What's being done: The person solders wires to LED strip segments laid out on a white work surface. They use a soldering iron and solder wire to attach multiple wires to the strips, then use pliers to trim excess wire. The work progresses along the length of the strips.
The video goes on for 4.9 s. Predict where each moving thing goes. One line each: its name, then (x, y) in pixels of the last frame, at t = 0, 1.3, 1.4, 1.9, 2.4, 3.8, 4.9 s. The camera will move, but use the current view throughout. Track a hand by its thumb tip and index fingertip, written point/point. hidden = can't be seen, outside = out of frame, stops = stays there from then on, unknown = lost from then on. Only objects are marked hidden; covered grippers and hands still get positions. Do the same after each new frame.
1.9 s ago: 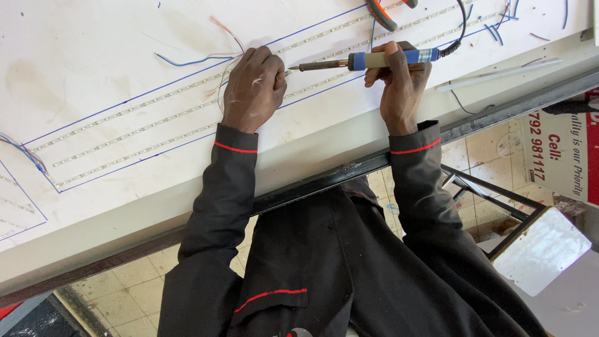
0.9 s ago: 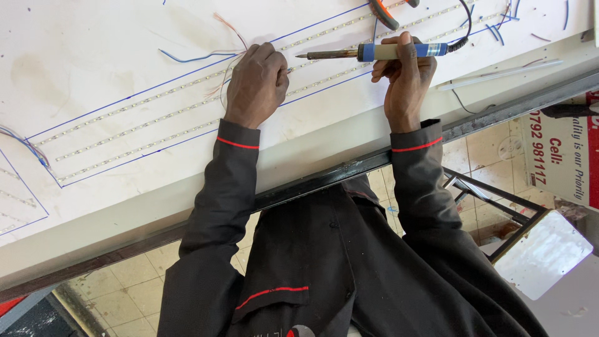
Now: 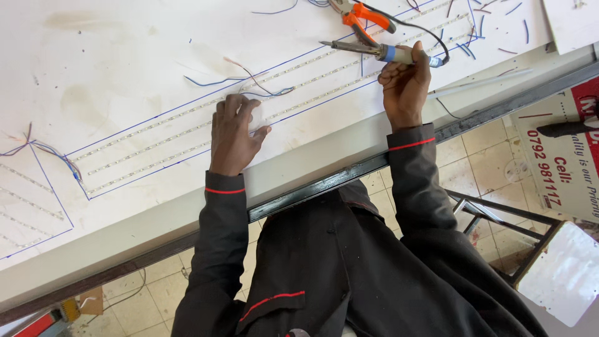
blue and grey soldering iron: (389, 53) outside outside outside outside outside outside
white spool of solder wire: (254, 118) hidden hidden hidden hidden hidden outside
left hand: (266, 130)/(258, 105) (408, 101)/(404, 76) (399, 89)/(405, 65) (389, 77)/(391, 78) (403, 74)/(400, 77) (467, 34)/(472, 37) (464, 29)/(466, 20)
right hand: (418, 46)/(398, 53) outside outside outside outside outside outside

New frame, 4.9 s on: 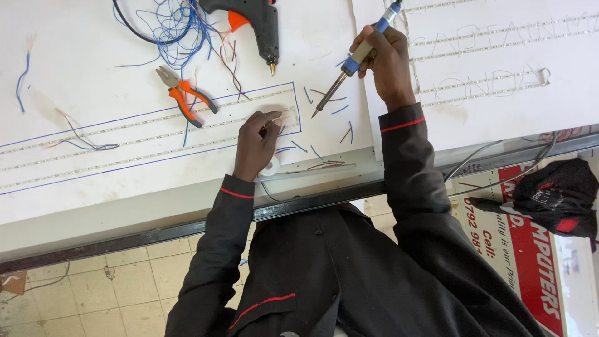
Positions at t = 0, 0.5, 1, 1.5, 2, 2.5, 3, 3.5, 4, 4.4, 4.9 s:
blue and grey soldering iron: (354, 62) (368, 61) (381, 62) (344, 70) (340, 71) (337, 73) stops
white spool of solder wire: (270, 166) (283, 160) (283, 160) (278, 160) (280, 157) (278, 154) (280, 151) stops
left hand: (273, 124)/(281, 115) (302, 112)/(298, 120) (317, 126)/(310, 130) (279, 122)/(279, 127) (280, 121)/(281, 122) (283, 127)/(280, 131) stops
right hand: (365, 28)/(356, 47) (380, 26)/(370, 43) (394, 20)/(381, 40) (354, 44)/(356, 56) (348, 45)/(351, 59) (343, 46)/(348, 61) (343, 43)/(344, 60) (342, 43)/(339, 65) (344, 43)/(342, 63) (344, 43)/(341, 62) (344, 44)/(340, 55)

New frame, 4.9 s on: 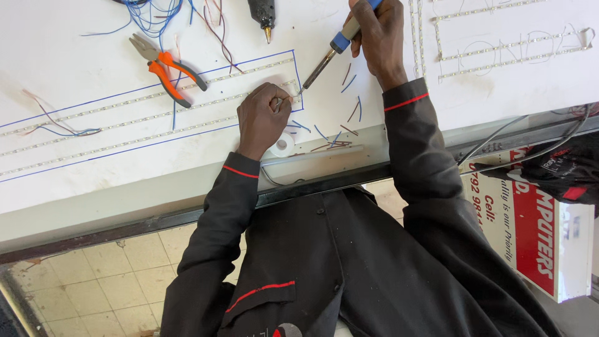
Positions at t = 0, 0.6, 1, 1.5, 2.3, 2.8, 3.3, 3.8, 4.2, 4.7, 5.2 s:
right hand: (355, 1)/(349, 15) (354, 1)/(351, 16) (357, 1)/(353, 14) (363, 7)/(359, 22) outside/(356, 28) outside/(356, 24) (358, 0)/(356, 26) (358, 1)/(355, 27) (362, 2)/(356, 23) (360, 3)/(355, 24) (366, 4)/(357, 8)

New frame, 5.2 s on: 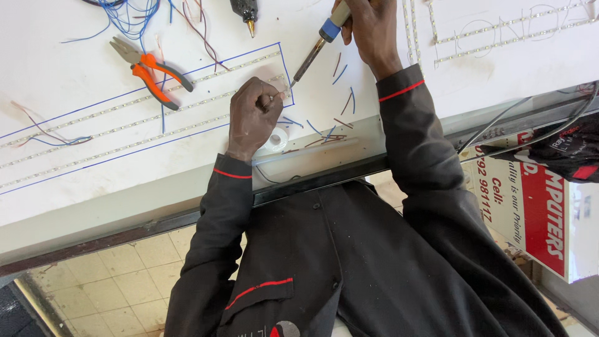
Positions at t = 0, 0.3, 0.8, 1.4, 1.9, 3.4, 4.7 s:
blue and grey soldering iron: (331, 28) (332, 28) (333, 25) outside (175, 65) outside outside
white spool of solder wire: (275, 139) (275, 139) (275, 138) (224, 132) (116, 167) (43, 197) (43, 197)
left hand: (281, 95)/(274, 102) (280, 95)/(276, 101) (276, 92)/(271, 99) (191, 108)/(188, 111) (50, 169)/(55, 169) outside outside
right hand: outside outside/(342, 12) outside outside (183, 34)/(189, 57) outside outside

